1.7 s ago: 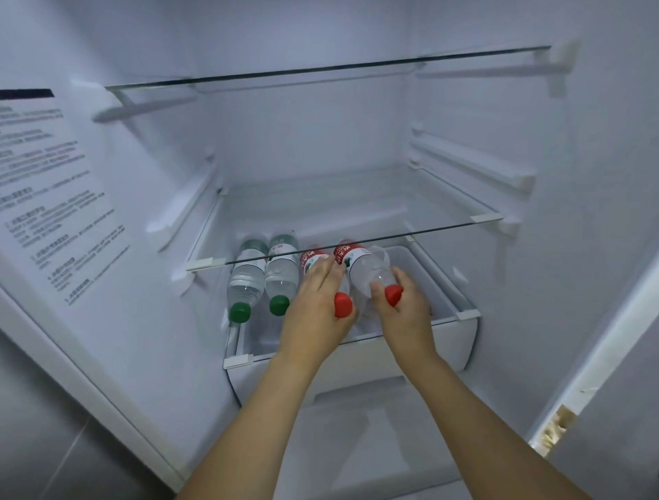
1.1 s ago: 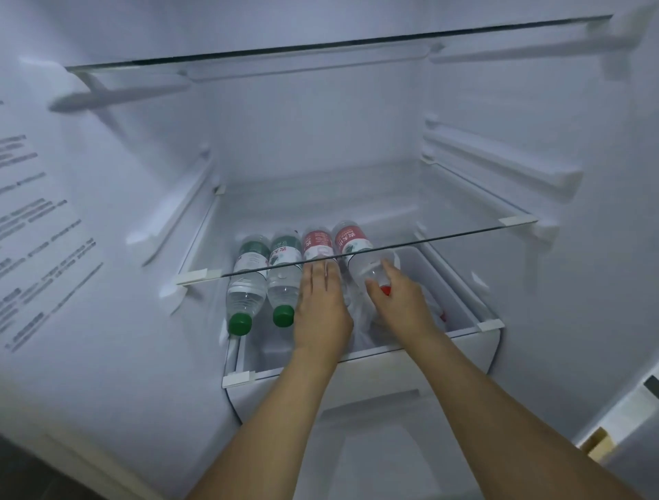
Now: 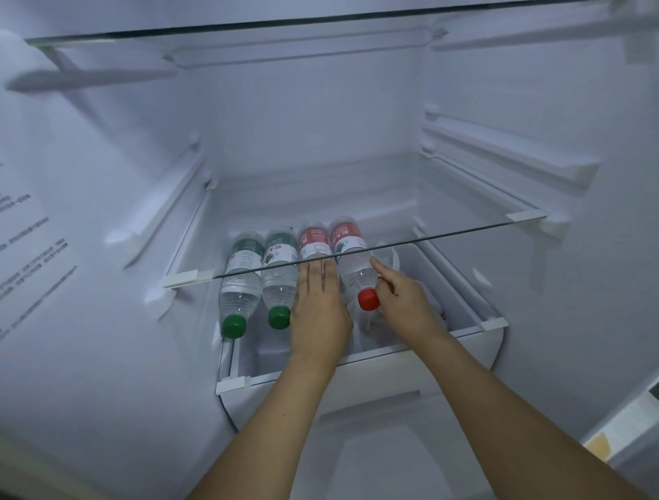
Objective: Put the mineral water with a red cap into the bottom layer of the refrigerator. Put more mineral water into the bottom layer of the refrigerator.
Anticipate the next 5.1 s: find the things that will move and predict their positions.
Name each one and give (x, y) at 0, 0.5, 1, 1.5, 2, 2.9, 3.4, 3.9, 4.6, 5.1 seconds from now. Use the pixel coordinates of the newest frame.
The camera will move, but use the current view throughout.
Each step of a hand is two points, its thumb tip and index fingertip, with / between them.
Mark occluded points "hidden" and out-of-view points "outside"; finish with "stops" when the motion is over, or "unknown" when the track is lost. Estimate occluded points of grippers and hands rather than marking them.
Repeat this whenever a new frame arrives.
red-capped water bottle: (317, 258) (316, 257) (324, 271) (324, 271) (324, 271) hidden hidden hidden hidden hidden
red-capped water bottle: (353, 260) (358, 268) (389, 282) (389, 282) (389, 282) (389, 282) hidden hidden hidden hidden
left hand: (332, 297)/(324, 258) (339, 299)/(326, 255) (385, 305)/(362, 257) (417, 285)/(409, 241) (632, 287)/(612, 211) unknown
right hand: (382, 278)/(375, 255) (393, 293)/(386, 271) (475, 317)/(481, 250) (526, 288)/(535, 216) outside unknown

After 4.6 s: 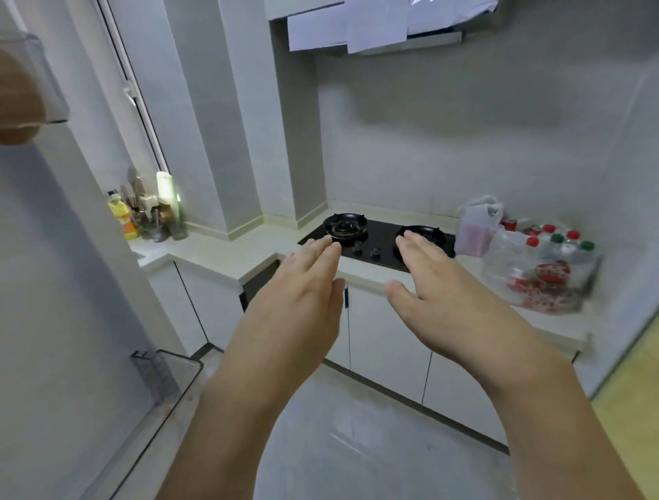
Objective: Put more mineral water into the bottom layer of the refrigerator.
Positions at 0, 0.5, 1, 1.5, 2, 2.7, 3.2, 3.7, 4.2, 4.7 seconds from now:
red-capped water bottle: (546, 241) (546, 241) (546, 241) (546, 241) (546, 241) (546, 241) (543, 238) (541, 238) (535, 166) (497, 160)
green-capped water bottle: (552, 254) (552, 254) (552, 254) (552, 254) (552, 254) (552, 254) (546, 248) (545, 247) (555, 185) (523, 170)
left hand: (341, 268)/(343, 225) (476, 234)/(476, 212) (473, 196)/(474, 190) (487, 192)/(492, 186) (528, 178)/(536, 164) (535, 201)/(538, 201) (553, 233)/(559, 228) (549, 235)/(551, 232) (542, 151)/(539, 154) (498, 133)/(495, 143)
right hand: (392, 270)/(397, 223) (531, 258)/(536, 221) (521, 217)/(528, 197) (529, 204)/(539, 188) (564, 198)/(566, 197) (555, 222)/(560, 221) (553, 244)/(558, 237) (548, 237)/(552, 237) (555, 169)/(562, 169) (528, 140)/(528, 152)

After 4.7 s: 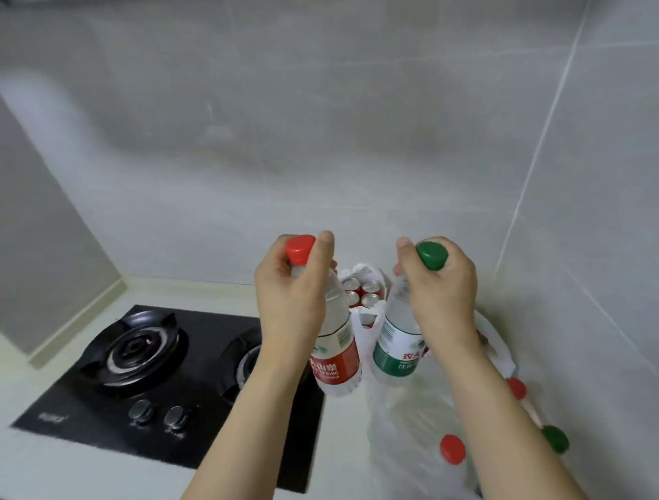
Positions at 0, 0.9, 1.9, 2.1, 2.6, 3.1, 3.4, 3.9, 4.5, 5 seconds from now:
red-capped water bottle: (329, 328) (13, 447) hidden hidden hidden hidden hidden hidden hidden hidden
green-capped water bottle: (405, 323) (136, 370) hidden hidden hidden hidden hidden hidden hidden hidden
left hand: (324, 230)/(324, 253) outside unknown
right hand: (404, 234)/(409, 261) (96, 268)/(119, 296) unknown

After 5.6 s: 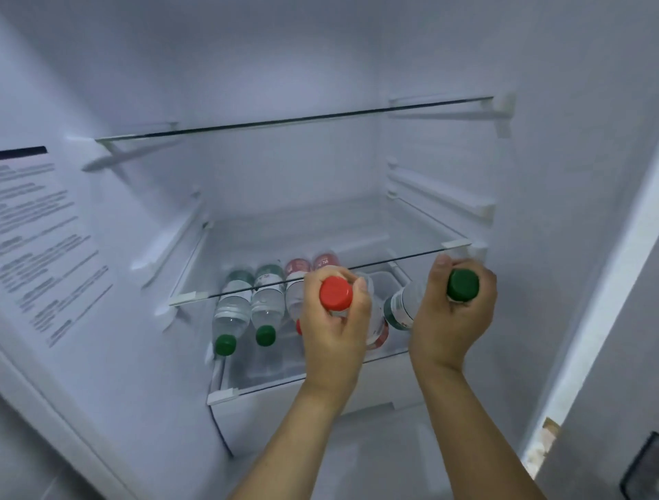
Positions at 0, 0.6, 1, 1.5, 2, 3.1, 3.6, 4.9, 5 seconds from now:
red-capped water bottle: (366, 316) (373, 289) (363, 269) (362, 267) (361, 268) (346, 274) (346, 274) hidden hidden
green-capped water bottle: (414, 304) (409, 279) (391, 269) (390, 269) (393, 271) (379, 266) (379, 266) hidden hidden
left hand: (361, 278)/(354, 278) (399, 322)/(393, 296) (376, 314)/(380, 280) (385, 312)/(372, 276) (388, 310)/(376, 270) (402, 298)/(386, 259) (487, 302)/(466, 238) unknown
right hand: (449, 253)/(453, 263) (432, 278)/(442, 277) (413, 282)/(415, 277) (406, 283)/(409, 275) (411, 294)/(410, 285) (449, 301)/(471, 246) (578, 337)/(619, 258) unknown

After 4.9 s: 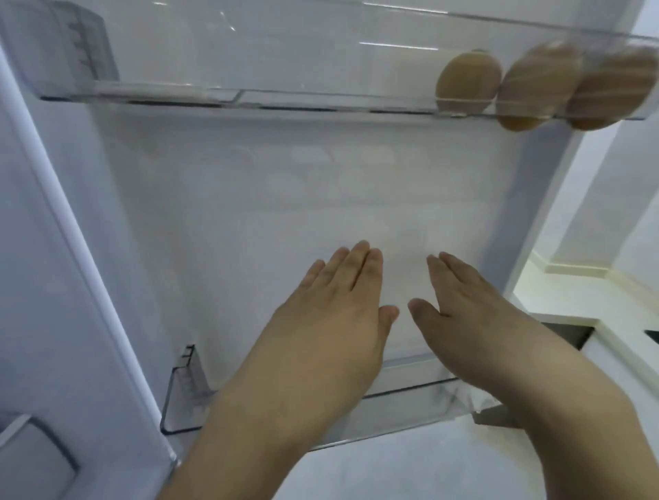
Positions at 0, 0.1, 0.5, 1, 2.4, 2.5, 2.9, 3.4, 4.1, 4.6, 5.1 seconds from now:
left hand: (394, 306)/(382, 231) (413, 303)/(408, 231) (512, 301)/(514, 238) outside unknown
right hand: (414, 283)/(433, 237) (437, 281)/(458, 237) (570, 318)/(597, 275) outside unknown

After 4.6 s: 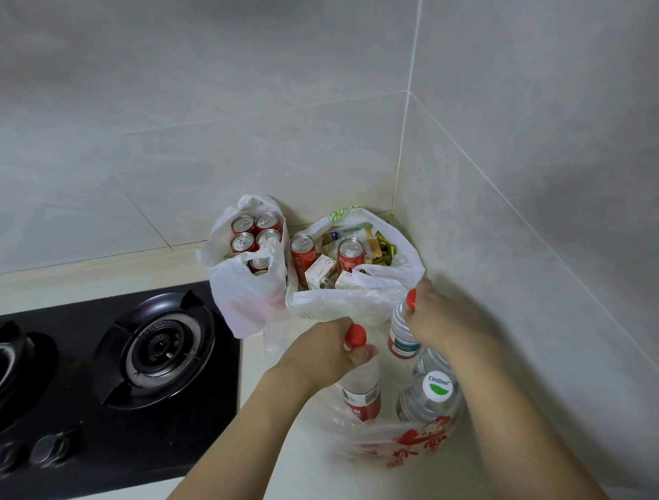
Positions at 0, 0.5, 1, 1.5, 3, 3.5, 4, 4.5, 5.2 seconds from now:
red-capped water bottle: (359, 381) (351, 362) (276, 272) (157, 348) outside hidden hidden hidden hidden
red-capped water bottle: (405, 328) (399, 319) (372, 251) (282, 306) outside hidden hidden hidden hidden
left hand: (378, 348)/(351, 347) (354, 320)/(350, 323) (252, 166)/(263, 199) (82, 231)/(111, 261) unknown
right hand: (411, 302)/(420, 288) (395, 287)/(413, 278) (392, 135)/(403, 151) (238, 169)/(259, 202) outside unknown

